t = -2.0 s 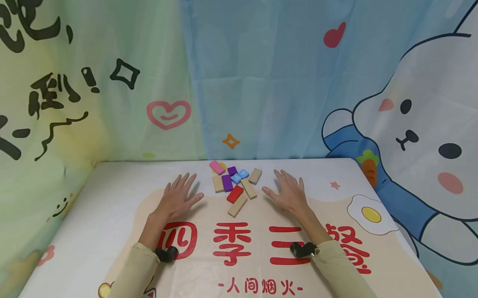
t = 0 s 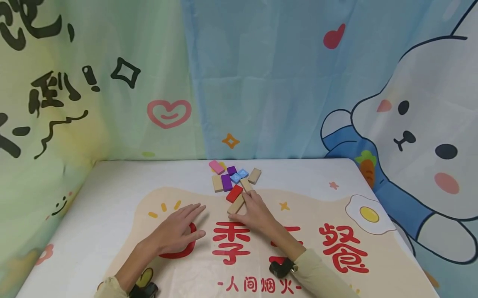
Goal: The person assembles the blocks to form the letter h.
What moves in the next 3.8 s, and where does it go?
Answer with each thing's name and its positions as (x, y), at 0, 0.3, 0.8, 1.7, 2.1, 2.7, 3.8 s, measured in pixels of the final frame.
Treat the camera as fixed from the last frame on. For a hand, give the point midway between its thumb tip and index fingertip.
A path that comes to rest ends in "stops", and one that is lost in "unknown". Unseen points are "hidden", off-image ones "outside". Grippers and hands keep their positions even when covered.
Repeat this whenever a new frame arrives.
long plain wooden block: (237, 204) (236, 204) (237, 203) (214, 233) (208, 244) (205, 247) (204, 246)
left hand: (212, 217) (210, 222) (210, 235) (206, 241) (205, 244) (205, 243) (212, 241)
right hand: (242, 202) (242, 202) (242, 201) (220, 230) (214, 240) (213, 238) (254, 211)

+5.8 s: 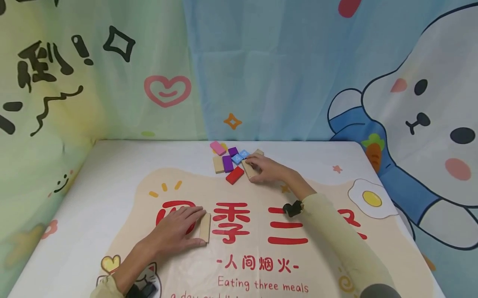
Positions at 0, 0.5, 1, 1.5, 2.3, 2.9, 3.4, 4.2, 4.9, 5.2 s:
long plain wooden block: (249, 169) (249, 170) (248, 170) (247, 172) (228, 185) (214, 198) (212, 200) (210, 201) stops
right hand: (253, 170) (251, 171) (251, 170) (251, 171) (232, 183) (219, 196) (216, 199) (222, 196) (218, 197) (217, 197)

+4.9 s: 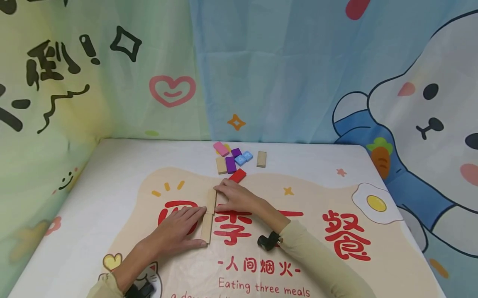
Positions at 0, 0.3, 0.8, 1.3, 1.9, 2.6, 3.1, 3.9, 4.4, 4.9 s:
red block: (238, 175) (238, 175) (238, 175) (238, 175) (237, 177) (237, 177) (230, 173) (212, 179) stops
right hand: (221, 198) (220, 198) (224, 191) (246, 171) (245, 177) (244, 180) (237, 174) (221, 179) stops

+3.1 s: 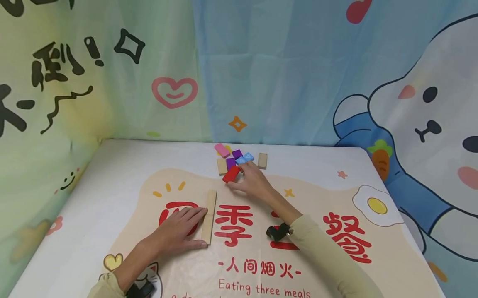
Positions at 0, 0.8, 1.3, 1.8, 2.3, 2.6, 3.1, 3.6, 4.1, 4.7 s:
red block: (232, 174) (213, 180) stops
right hand: (238, 175) (222, 180) (221, 182) (222, 182) (221, 180) (226, 169) (235, 164) (232, 165) stops

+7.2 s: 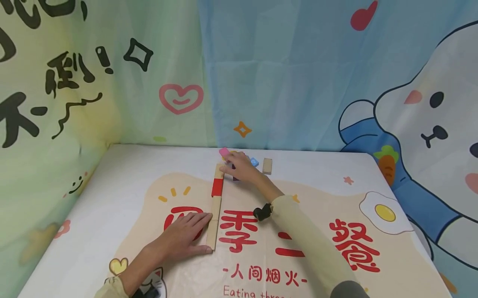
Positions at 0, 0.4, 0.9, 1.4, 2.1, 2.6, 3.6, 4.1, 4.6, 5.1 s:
purple rectangular block: (235, 178) (235, 178) (235, 178) (235, 178) (236, 172) (236, 172) (236, 172) (235, 179) (235, 186) (235, 191)
right hand: (229, 163) (259, 161) (274, 178) (261, 174) (242, 171) (241, 172) (242, 172) (241, 180) (240, 187) (238, 192)

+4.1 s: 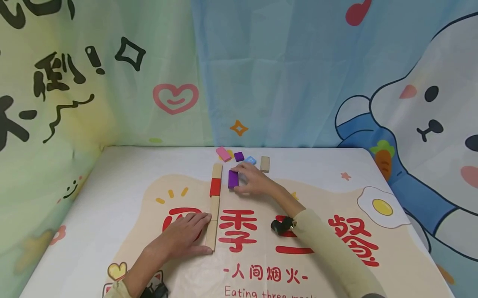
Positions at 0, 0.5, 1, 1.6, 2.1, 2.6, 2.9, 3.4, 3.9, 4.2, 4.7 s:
purple rectangular block: (233, 180) (233, 186) (233, 191) (234, 189) (233, 189) (234, 190) (234, 191) (231, 194) stops
right hand: (239, 179) (238, 186) (236, 191) (237, 189) (237, 190) (242, 189) (242, 191) (240, 194) stops

